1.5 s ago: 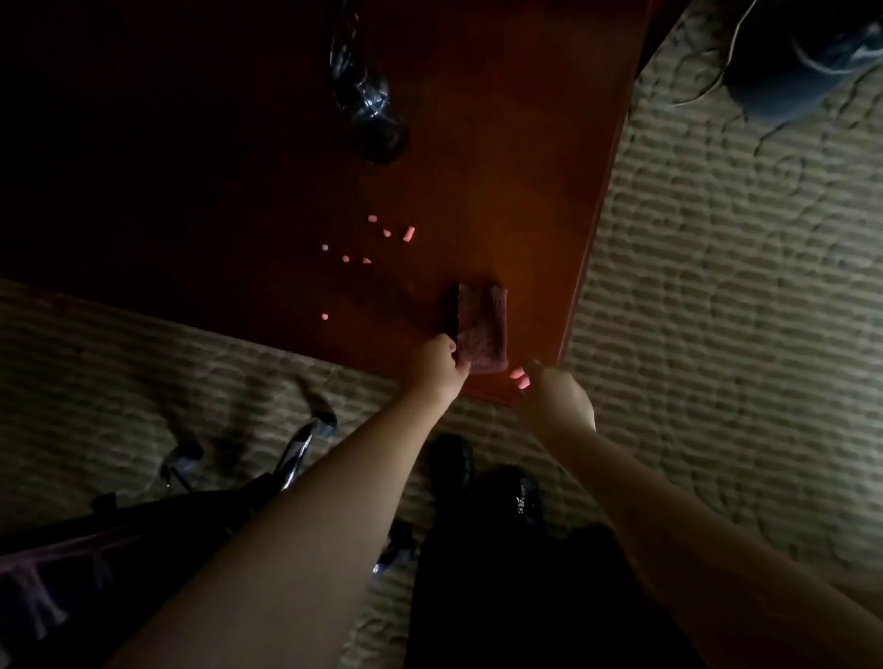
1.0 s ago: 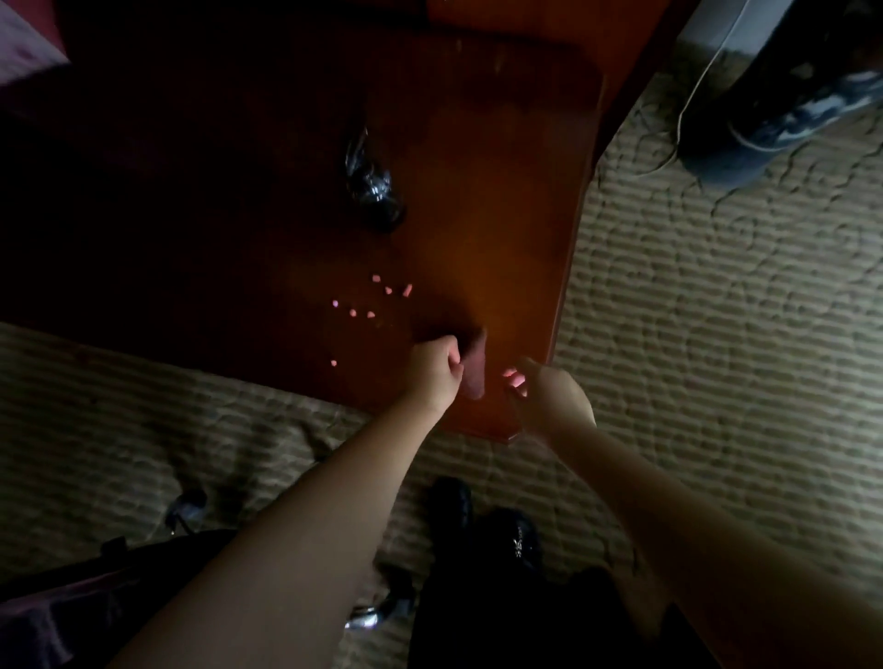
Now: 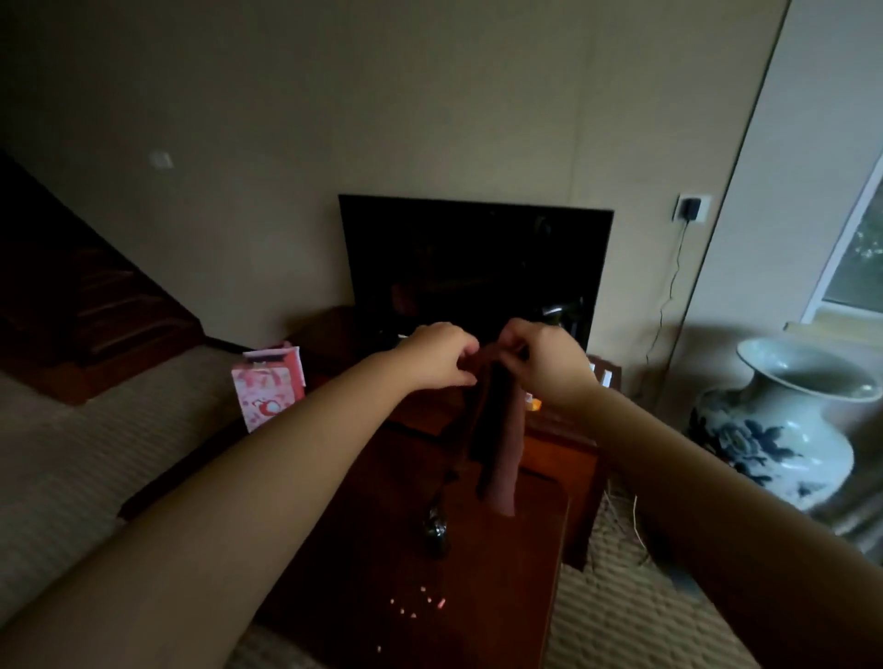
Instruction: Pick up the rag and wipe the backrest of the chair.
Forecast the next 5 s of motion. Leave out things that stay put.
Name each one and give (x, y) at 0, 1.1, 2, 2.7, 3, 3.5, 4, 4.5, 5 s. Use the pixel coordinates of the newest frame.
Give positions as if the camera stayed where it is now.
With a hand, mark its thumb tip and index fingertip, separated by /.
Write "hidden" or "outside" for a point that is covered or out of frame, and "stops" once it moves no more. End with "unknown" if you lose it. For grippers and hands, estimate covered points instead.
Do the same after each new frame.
reddish-brown rag: (497, 430) outside outside outside outside outside hidden hidden hidden
left hand: (477, 379)/(470, 373) outside unknown
right hand: (500, 355)/(506, 351) (195, 623)/(186, 608) outside outside outside outside unknown

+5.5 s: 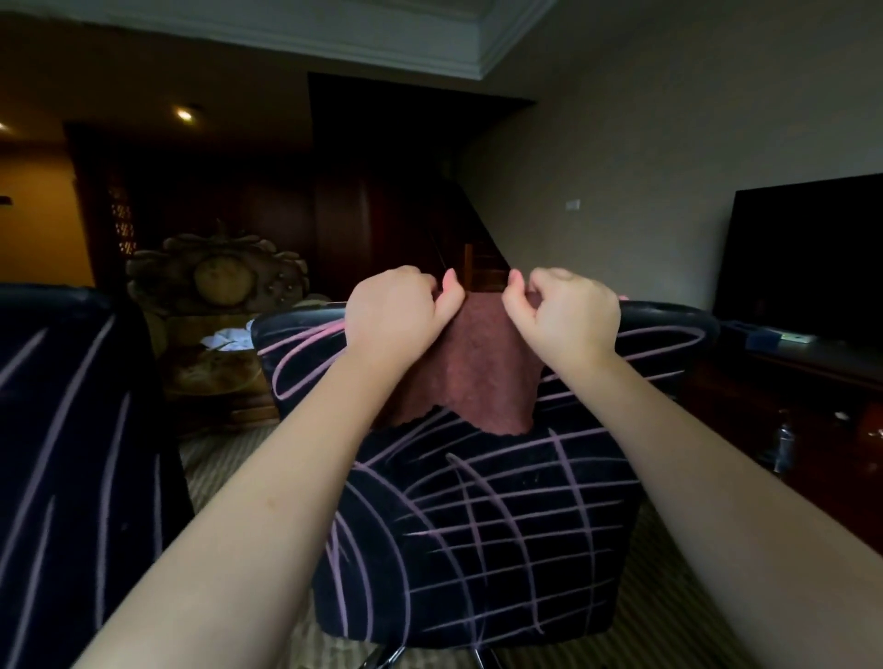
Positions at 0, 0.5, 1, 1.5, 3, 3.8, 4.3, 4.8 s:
reddish-brown rag: (476, 361) (520, 391) (464, 355) (406, 361) (637, 337) (575, 352) (579, 349) (643, 341)
black swivel chair with pink crosshatched scribbles: (480, 469) (514, 544) (481, 514) (466, 503) (474, 479) (450, 485) (436, 476) (440, 477)
left hand: (450, 268)/(424, 309) (505, 261)/(456, 315) (415, 217)/(401, 231) (297, 229)/(301, 283) (510, 234)/(475, 279) (427, 235)/(402, 280) (408, 235)/(387, 277) (421, 235)/(400, 267)
right hand: (521, 272)/(535, 308) (594, 264)/(602, 316) (546, 240)/(546, 262) (377, 252)/(401, 288) (644, 246)/(624, 275) (583, 269)/(579, 283) (573, 263)/(574, 288) (671, 241)/(665, 256)

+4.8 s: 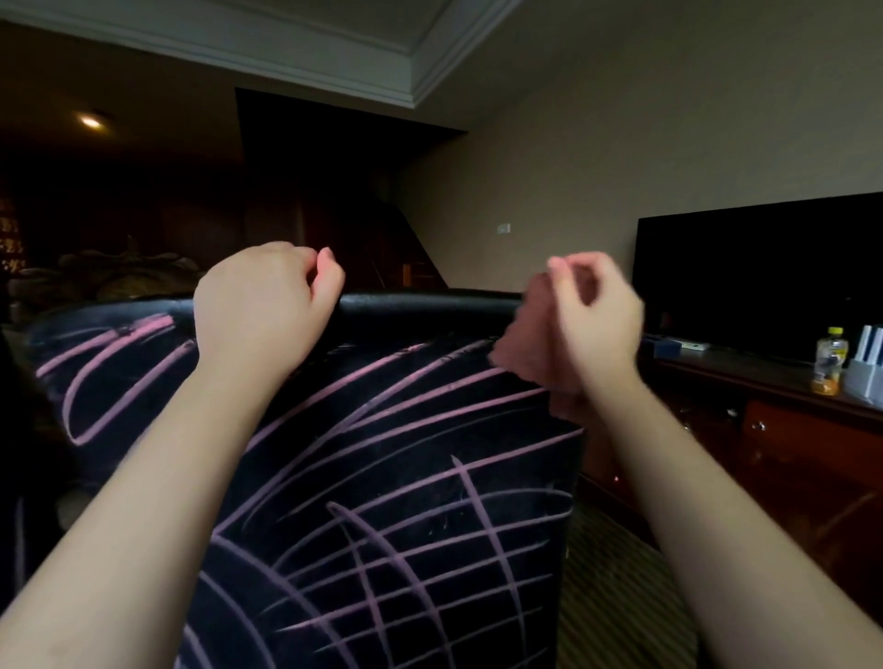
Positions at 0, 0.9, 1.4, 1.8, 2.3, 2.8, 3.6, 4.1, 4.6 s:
reddish-brown rag: (541, 345) (511, 341) (467, 436) (538, 302) (392, 264) (409, 339) (317, 381) (260, 414) (275, 391)
black swivel chair with pink crosshatched scribbles: (356, 494) (363, 522) (363, 522) (363, 522) (377, 501) (384, 505) (425, 486) (439, 490) (439, 491)
left hand: (320, 243)/(302, 276) (473, 241)/(466, 220) (354, 338)/(353, 341) (252, 250)/(251, 257) (164, 260)/(160, 271) (152, 270)/(147, 304) (136, 233)/(207, 287) (117, 284)/(93, 350) (141, 320)/(138, 382)
right hand: (558, 253)/(555, 266) (491, 218)/(499, 235) (499, 407)/(495, 388) (487, 199)/(499, 187) (357, 277)/(365, 263) (327, 270)/(373, 281) (247, 292)/(285, 307) (178, 349)/(234, 343) (210, 368)/(264, 323)

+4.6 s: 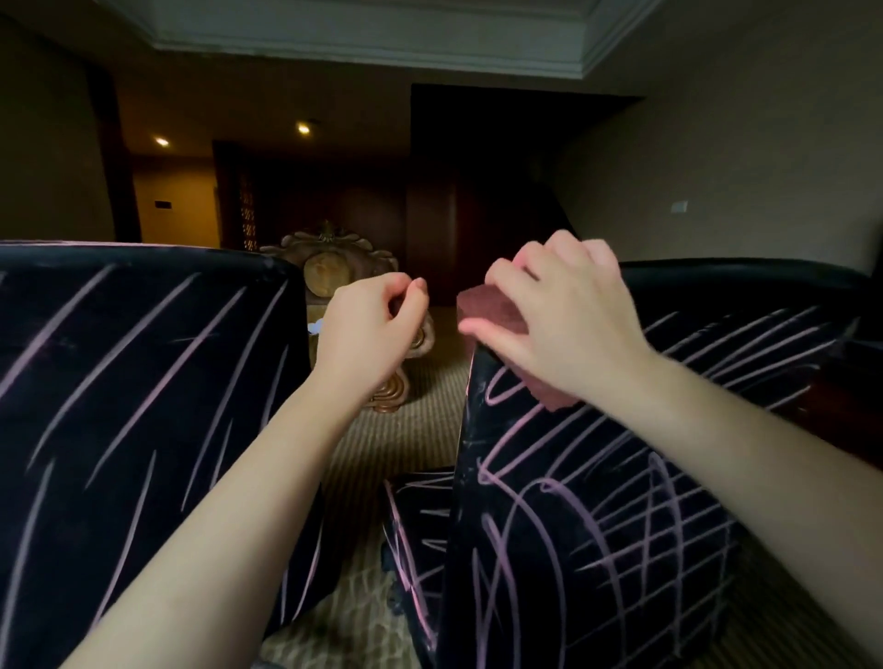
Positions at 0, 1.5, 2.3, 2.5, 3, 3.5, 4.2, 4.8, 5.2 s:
reddish-brown rag: (508, 338) (631, 323) (536, 339) (531, 330) (497, 348) (481, 395) (565, 379) (583, 327) (593, 342)
black swivel chair with pink crosshatched scribbles: (621, 462) (626, 471) (615, 465) (612, 467) (614, 466) (609, 470) (605, 458) (597, 460) (584, 458)
left hand: (418, 272)/(410, 319) (525, 269)/(510, 321) (444, 283)/(470, 294) (415, 282)/(441, 289) (423, 293)/(442, 300) (437, 302)/(454, 303) (569, 236)/(551, 257) (528, 231)/(504, 255) (577, 237)/(544, 259)
right hand: (466, 312)/(500, 281) (638, 276)/(659, 254) (553, 303)/(545, 259) (542, 253)/(537, 240) (511, 285)/(504, 265) (484, 357)/(476, 337) (571, 327)/(561, 313) (622, 276)/(605, 260) (625, 290)/(609, 274)

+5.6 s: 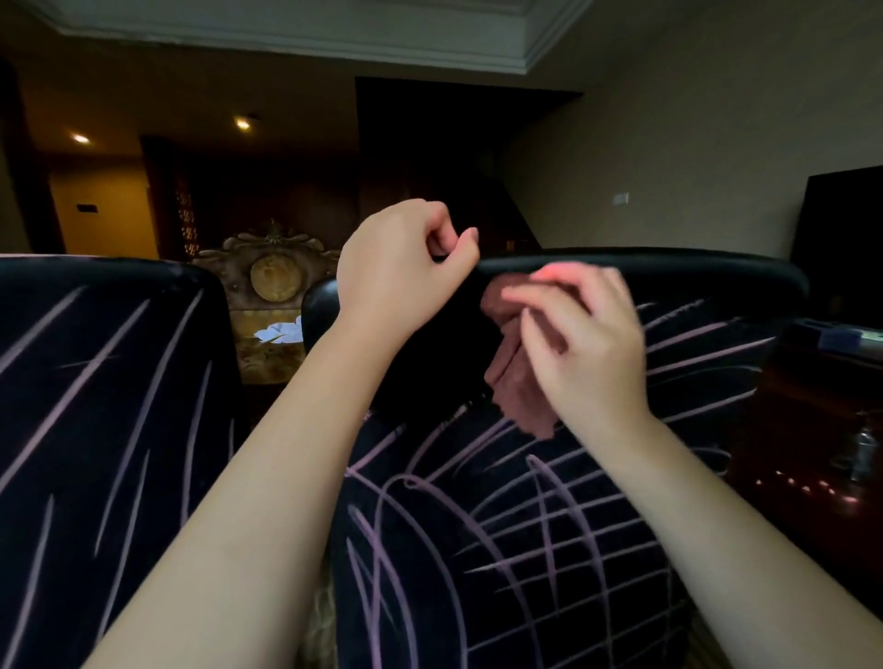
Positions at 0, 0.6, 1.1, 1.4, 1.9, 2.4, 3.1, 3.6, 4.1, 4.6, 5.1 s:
reddish-brown rag: (519, 356) (503, 381) (531, 403) (573, 340) (547, 376) (563, 395) (605, 345) (594, 375) (604, 422) (638, 431) (716, 411)
black swivel chair with pink crosshatched scribbles: (524, 462) (514, 460) (526, 458) (524, 458) (514, 455) (516, 452) (504, 451) (494, 448) (493, 444) (482, 448) (480, 442)
left hand: (470, 227)/(444, 254) (449, 225)/(425, 254) (525, 227)/(494, 246) (508, 229)/(480, 250) (482, 228)/(457, 249) (576, 238)/(555, 243) (529, 236)/(505, 250) (599, 230)/(567, 237) (591, 246)/(559, 251) (592, 252)/(544, 247) (658, 274)/(638, 254)
right hand: (536, 298)/(519, 284) (526, 333)/(512, 316) (550, 359)/(536, 343) (605, 287)/(590, 265) (576, 333)/(561, 316) (582, 349)/(566, 332) (642, 297)/(628, 275) (628, 333)/(602, 314) (632, 390)/(606, 368) (663, 395)/(633, 379) (751, 369)/(723, 352)

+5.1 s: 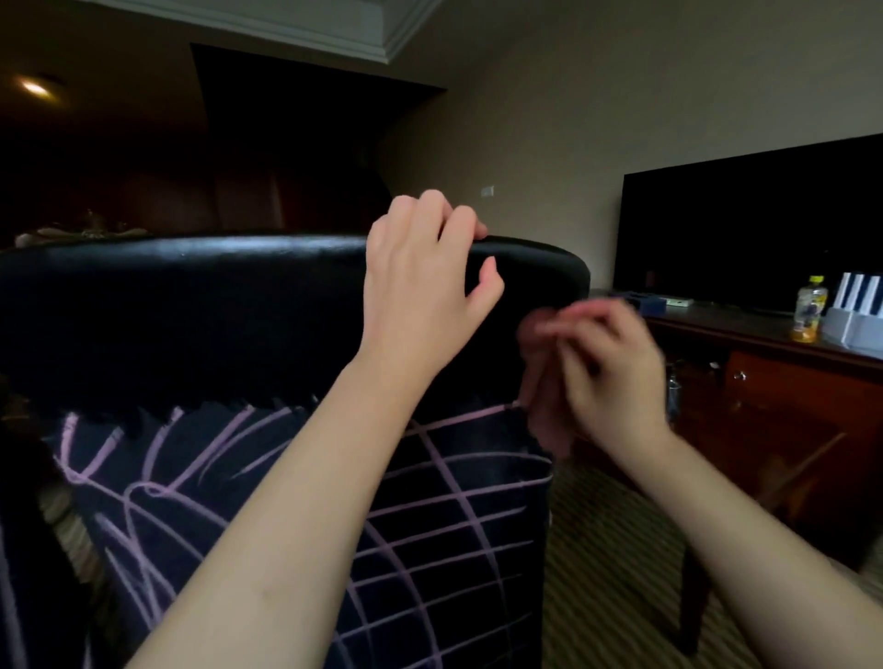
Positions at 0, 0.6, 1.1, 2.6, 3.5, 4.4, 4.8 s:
reddish-brown rag: (546, 382) (562, 351) (522, 371) (435, 459) (422, 404) (421, 335) (402, 344)
black swivel chair with pink crosshatched scribbles: (317, 452) (305, 454) (303, 470) (326, 483) (333, 485) (350, 484) (358, 486)
left hand: (481, 255)/(464, 237) (435, 258)/(419, 238) (393, 258)/(390, 229) (253, 257)/(237, 216) (255, 261)/(245, 208) (253, 265)/(218, 225) (170, 255)/(176, 202)
right hand: (570, 340)/(548, 327) (584, 298)/(566, 288) (552, 324)/(530, 311) (455, 430)/(432, 410) (447, 364)/(425, 348) (452, 284)/(430, 268) (429, 294)/(405, 279)

